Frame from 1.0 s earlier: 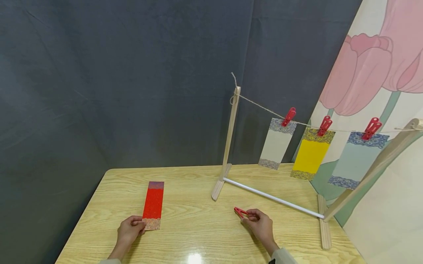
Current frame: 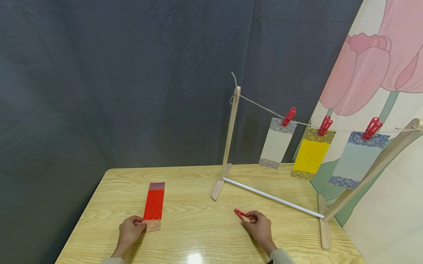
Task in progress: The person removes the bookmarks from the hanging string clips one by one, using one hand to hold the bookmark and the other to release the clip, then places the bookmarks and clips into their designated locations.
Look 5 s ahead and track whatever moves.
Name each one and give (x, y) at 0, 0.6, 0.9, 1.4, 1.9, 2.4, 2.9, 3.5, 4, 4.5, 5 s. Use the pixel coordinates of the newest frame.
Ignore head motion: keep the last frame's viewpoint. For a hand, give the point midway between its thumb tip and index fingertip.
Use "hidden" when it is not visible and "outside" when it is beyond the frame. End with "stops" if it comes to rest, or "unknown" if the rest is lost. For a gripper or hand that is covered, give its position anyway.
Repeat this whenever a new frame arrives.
left hand: (148, 223) (148, 224) (149, 223) (149, 220) (153, 212) (157, 207) (161, 201) (164, 197) (170, 191) (174, 187) (180, 184)
right hand: (249, 219) (249, 220) (249, 219) (251, 215) (253, 208) (256, 203) (256, 199) (256, 195) (258, 189) (260, 184) (264, 176)

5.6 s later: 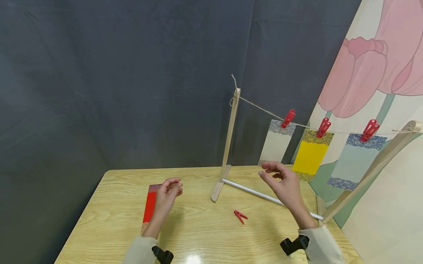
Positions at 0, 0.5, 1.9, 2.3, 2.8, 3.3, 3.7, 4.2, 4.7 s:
left hand: (184, 184) (191, 182) (207, 178) (214, 178) (221, 177) (227, 177) (230, 176) (235, 174) (240, 171)
right hand: (266, 169) (268, 165) (277, 150) (280, 145) (284, 140) (287, 135) (287, 131) (290, 125) (295, 118)

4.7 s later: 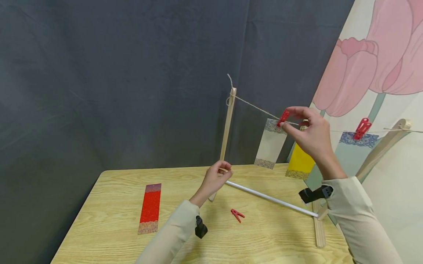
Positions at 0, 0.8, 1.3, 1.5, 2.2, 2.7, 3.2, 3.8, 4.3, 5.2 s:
left hand: (237, 170) (241, 167) (244, 165) (246, 164) (249, 163) (250, 162) (251, 164) (252, 165) (251, 166) (249, 163)

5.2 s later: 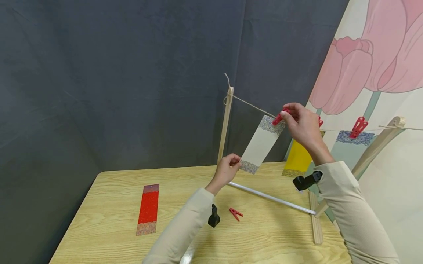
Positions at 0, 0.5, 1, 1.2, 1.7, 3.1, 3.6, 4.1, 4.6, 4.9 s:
white bookmark with patterned ends: (262, 144) (260, 144) (258, 142) (258, 142) (255, 142) (244, 142) (242, 143) (239, 144) (234, 145) (233, 145)
red clothespin: (280, 117) (281, 115) (282, 112) (284, 111) (285, 111) (280, 111) (276, 114) (276, 117) (272, 121) (270, 123)
left hand: (246, 163) (246, 162) (245, 162) (245, 161) (242, 161) (233, 161) (232, 162) (228, 165) (225, 166) (224, 167)
right hand: (288, 111) (289, 109) (290, 107) (291, 107) (293, 107) (287, 111) (286, 116) (287, 119) (283, 124) (282, 127)

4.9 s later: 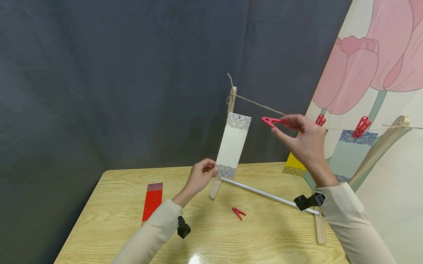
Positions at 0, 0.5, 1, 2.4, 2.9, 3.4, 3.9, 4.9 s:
white bookmark with patterned ends: (233, 145) (226, 147) (218, 149) (201, 157) (195, 160) (188, 166) (184, 170) (178, 177)
red clothespin: (271, 122) (269, 127) (268, 132) (260, 145) (261, 148) (260, 153) (259, 157) (253, 171)
left hand: (222, 168) (217, 170) (210, 173) (196, 181) (191, 185) (184, 190) (181, 194) (175, 201)
right hand: (283, 125) (282, 130) (280, 136) (272, 150) (272, 154) (271, 159) (270, 163) (264, 176)

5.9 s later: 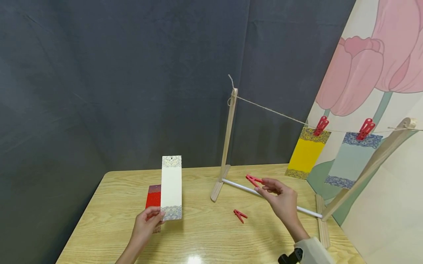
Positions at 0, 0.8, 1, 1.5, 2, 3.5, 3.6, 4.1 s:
white bookmark with patterned ends: (171, 187) (167, 192) (166, 192) (164, 195) (162, 199) (158, 205) stops
red clothespin: (254, 181) (252, 187) (252, 189) (252, 192) (252, 195) (252, 203) stops
left hand: (167, 211) (163, 215) (162, 216) (159, 219) (159, 220) (153, 226) stops
right hand: (264, 185) (262, 191) (262, 193) (262, 196) (263, 199) (262, 207) (261, 207) (259, 209)

